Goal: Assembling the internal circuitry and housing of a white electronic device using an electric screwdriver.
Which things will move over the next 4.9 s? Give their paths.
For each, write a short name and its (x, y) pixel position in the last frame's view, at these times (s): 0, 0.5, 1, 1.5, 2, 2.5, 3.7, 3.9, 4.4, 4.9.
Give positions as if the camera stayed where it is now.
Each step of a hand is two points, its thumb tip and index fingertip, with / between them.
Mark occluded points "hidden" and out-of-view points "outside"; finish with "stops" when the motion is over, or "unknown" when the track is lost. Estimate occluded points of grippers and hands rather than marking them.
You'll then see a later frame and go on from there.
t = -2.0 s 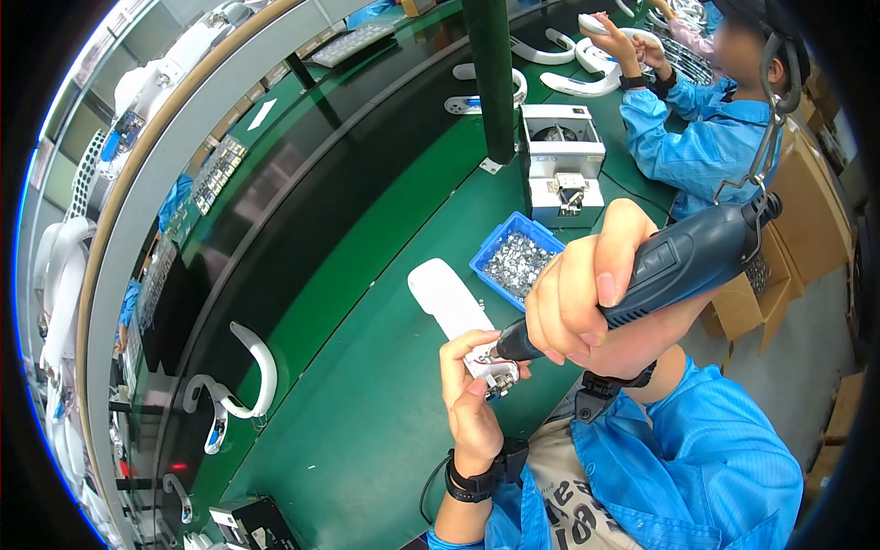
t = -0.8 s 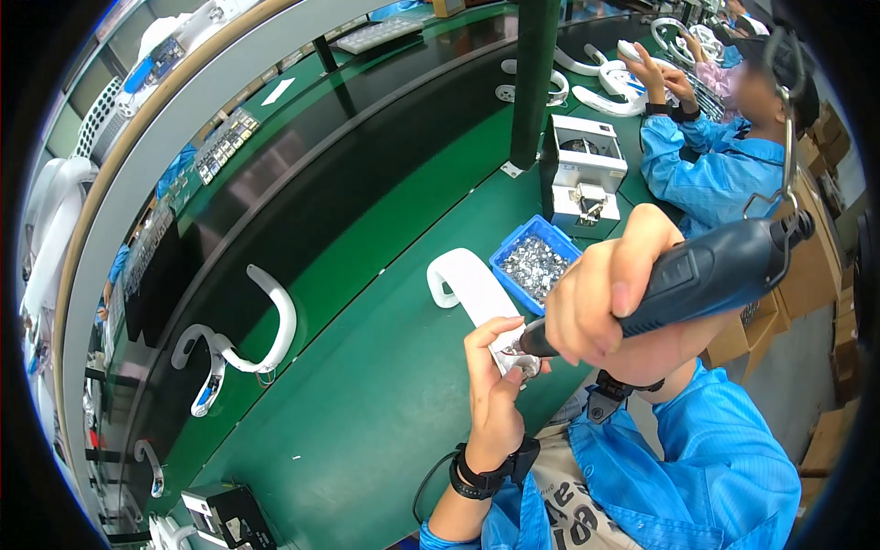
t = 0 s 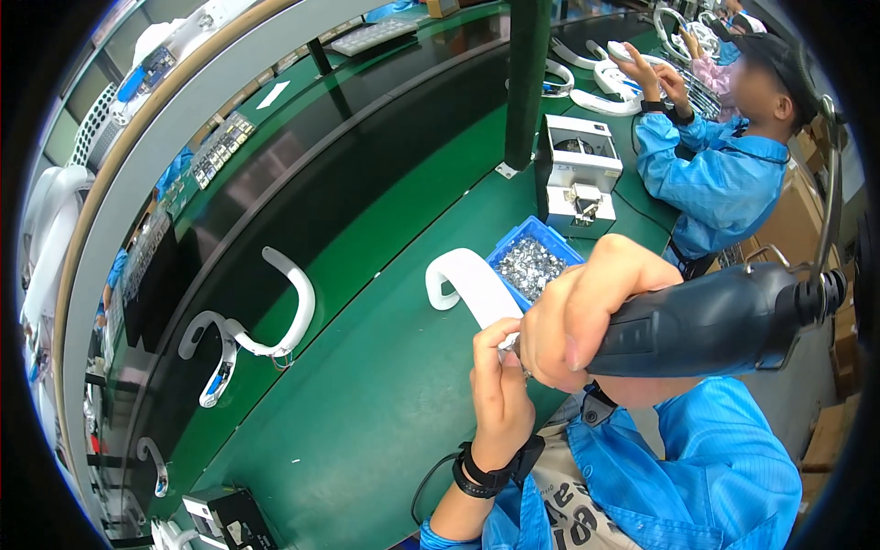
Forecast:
dark electric screwdriver: (681, 330) (694, 367) (789, 327) (649, 221) (583, 201) (543, 184) (543, 184) (543, 184) (543, 184) (568, 171)
white curved neckband device: (472, 285) (465, 286) (437, 324) (461, 116) stops
white curved neckband device: (224, 340) (224, 340) (224, 340) (224, 340) (207, 319) (175, 335) (389, 384) (381, 398) (369, 403) (392, 406)
left hand: (509, 359)/(513, 326) (520, 375)/(487, 306) (471, 336)/(463, 310) (356, 198)/(343, 178) (235, 299)/(218, 304) (164, 330)/(189, 326) (445, 421)/(364, 342) (436, 430)/(367, 353) (418, 418)/(359, 369) (408, 431)/(353, 385)
right hand: (683, 355)/(591, 387) (743, 282)/(558, 344) (800, 266)/(711, 271) (589, 288)/(585, 250) (553, 294)/(563, 240) (530, 304)/(533, 298) (500, 378)/(492, 370) (442, 420)/(446, 406) (434, 425)/(440, 400) (531, 224)/(564, 146)

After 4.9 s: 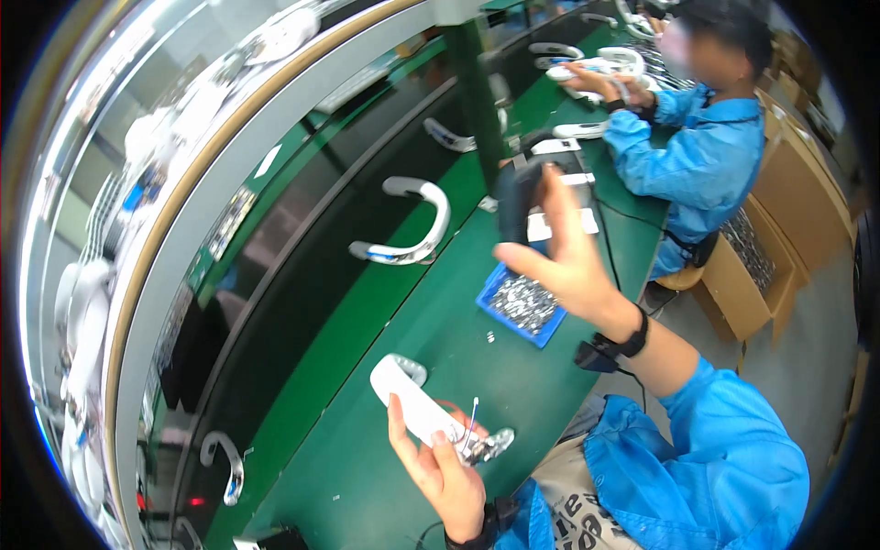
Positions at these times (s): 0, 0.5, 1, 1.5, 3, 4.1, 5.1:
dark electric screwdriver: (517, 203) (589, 166) (593, 199) (508, 383) (460, 466) (599, 191) (519, 418)
white curved neckband device: (417, 406) (420, 403) (427, 401) (411, 394) (387, 384) (433, 402) (422, 393)
left hand: (437, 430)/(389, 400) (442, 441)/(430, 422) (454, 434)/(441, 414) (461, 431)/(446, 407) (469, 446)/(441, 425) (484, 444)/(448, 408) (488, 438)/(463, 401)
right hand: (503, 249)/(519, 177) (622, 152)/(565, 154) (651, 163)/(568, 190) (626, 256)/(428, 412) (534, 482)/(425, 465) (653, 156)/(577, 179) (698, 346)/(504, 403)

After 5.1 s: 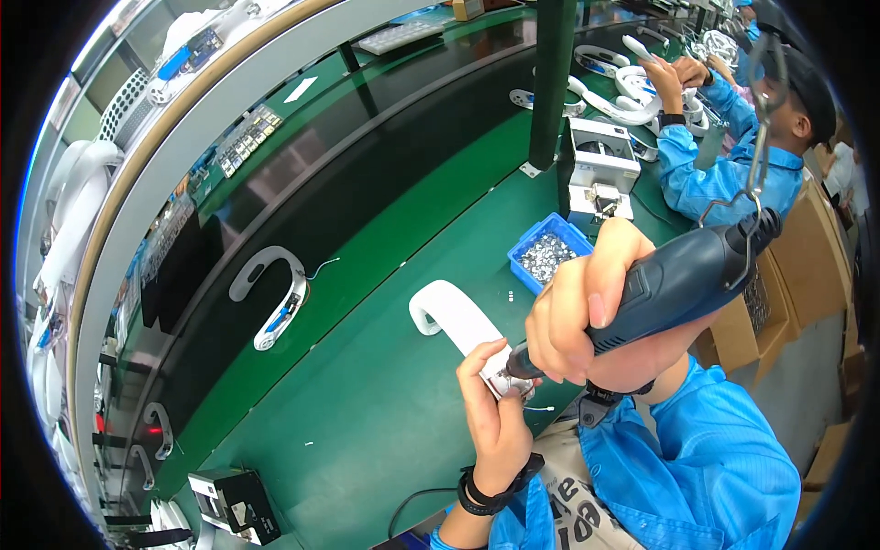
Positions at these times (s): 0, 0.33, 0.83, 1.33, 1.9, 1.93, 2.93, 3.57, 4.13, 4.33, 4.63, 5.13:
dark electric screwdriver: (660, 289) (632, 322) (684, 259) (537, 221) stops
white curved neckband device: (461, 319) (452, 317) (462, 349) (464, 355) (429, 389) (424, 391) (403, 418) (330, 475) (269, 271) (287, 267) stops
white curved neckband device: (296, 280) (296, 280) (296, 280) (296, 280) (296, 280) (296, 280) (296, 280) (296, 280) (296, 280) (296, 280) (373, 150) (254, 205)
left hand: (508, 388)/(493, 342) (516, 383)/(495, 344) (509, 400)/(481, 339) (496, 405)/(440, 347) (480, 424)/(426, 365) (480, 426)/(426, 366) (464, 452)/(403, 386) (410, 463)/(357, 398) (295, 295)/(277, 274) (374, 219)/(353, 192) (413, 179)/(401, 179) (269, 235)/(283, 228)
right hand: (757, 284)/(610, 301) (630, 359)/(545, 374) (770, 249)/(625, 248) (606, 270)/(621, 229) (526, 397)/(504, 379) (524, 398)/(501, 379) (479, 397)/(466, 384) (451, 438)/(423, 429) (513, 406)/(504, 392) (550, 333)/(559, 317) (547, 334)/(549, 322) (542, 315)/(542, 300)

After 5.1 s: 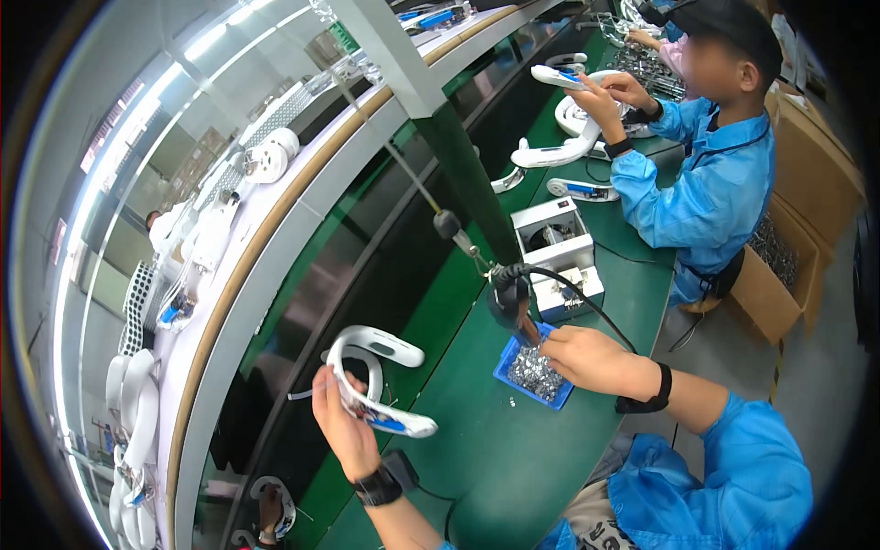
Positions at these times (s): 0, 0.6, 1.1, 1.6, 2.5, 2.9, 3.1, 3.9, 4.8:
dark electric screwdriver: (513, 305) (513, 305) (513, 305) (513, 305) (584, 251) (576, 250) (573, 258) (579, 267) (406, 506)
white curved neckband device: (344, 374) (403, 486) (410, 482) (415, 473) (441, 454) (443, 448) (440, 452) (428, 467) (408, 460)
left hand: (331, 375)/(339, 366) (461, 486)/(451, 473) (483, 480)/(463, 460) (461, 479)/(467, 464) (448, 480)/(446, 467) (450, 481)/(447, 468) (452, 479)/(448, 466) (454, 478)/(450, 465) (462, 473)/(453, 460)
right hand: (554, 363)/(550, 353) (538, 402)/(542, 395) (474, 473)/(468, 464) (480, 471)/(481, 452) (596, 239)/(560, 241) (599, 226)/(551, 251) (604, 226)/(554, 258) (628, 214)/(566, 258) (528, 433)/(405, 488)

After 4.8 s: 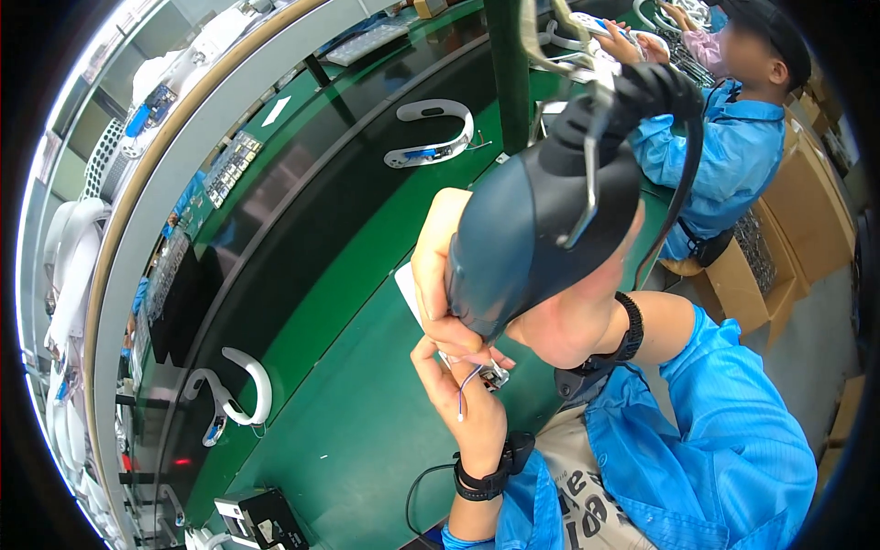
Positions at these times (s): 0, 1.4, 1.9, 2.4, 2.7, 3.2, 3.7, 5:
dark electric screwdriver: (529, 234) (621, 120) (650, 130) (633, 201) (545, 225) (371, 366) (641, 316) (591, 202)
white curved neckband device: (413, 293) (510, 241) (491, 276) (450, 293) (434, 293) (396, 298) (447, 338) (434, 175)
white curved neckband device: (217, 396) (217, 396) (217, 396) (217, 396) (217, 396) (217, 396) (217, 396) (266, 288)
left hand: (456, 346)/(444, 330) (477, 338)/(457, 322) (500, 337)/(462, 320) (501, 336)/(470, 321) (493, 339)/(467, 324) (502, 349)/(462, 322) (502, 345)/(505, 342) (285, 292)/(282, 277)
right hand: (663, 182)/(427, 308) (648, 117)/(584, 130) (694, 126)/(610, 140) (722, 208)/(554, 250) (714, 244)/(527, 287) (509, 347)/(459, 352) (734, 219)/(606, 247) (582, 262)/(587, 226)

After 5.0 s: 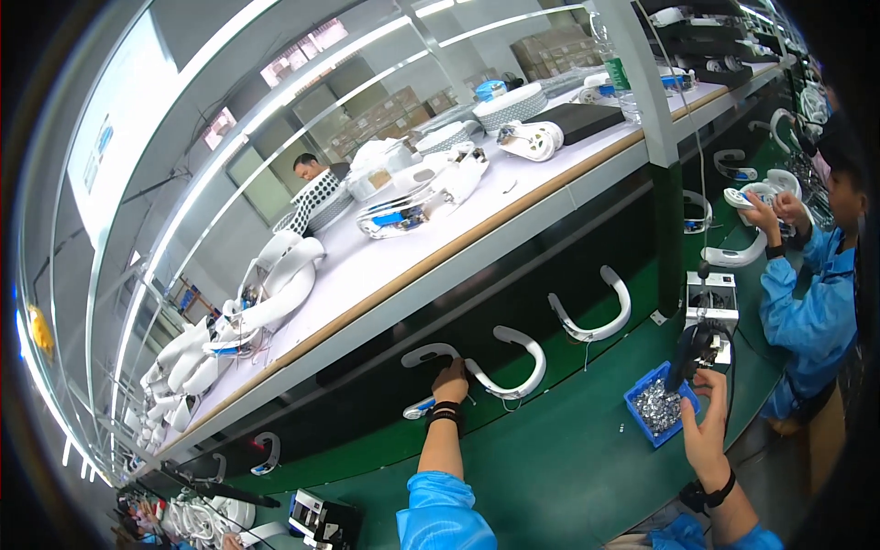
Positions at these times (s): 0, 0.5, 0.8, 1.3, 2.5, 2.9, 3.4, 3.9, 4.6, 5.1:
dark electric screwdriver: (687, 357) (653, 338) (653, 338) (653, 338) (684, 334) (736, 308) (719, 306) (704, 340) (640, 365) (650, 373)
white curved neckband device: (447, 360) (440, 396) (527, 434) (571, 445) (554, 447) (547, 440) (570, 426) (594, 418) (614, 467) (609, 468)
left hand: (461, 370)/(462, 357) (427, 401)/(435, 386) (516, 454)/(521, 435) (565, 472)/(572, 451) (567, 476)/(559, 460) (568, 466)/(560, 450) (586, 451)/(582, 435) (602, 444)/(600, 429) (606, 445)/(599, 426) (602, 445)/(602, 442)
right hand: (688, 402)/(698, 375) (660, 426)/(657, 421) (664, 417)/(664, 414) (628, 447)/(623, 451) (669, 355)/(690, 325) (733, 303)/(714, 306) (741, 289)/(698, 313) (772, 326)/(660, 353) (683, 358)/(595, 407) (688, 378)/(600, 415)

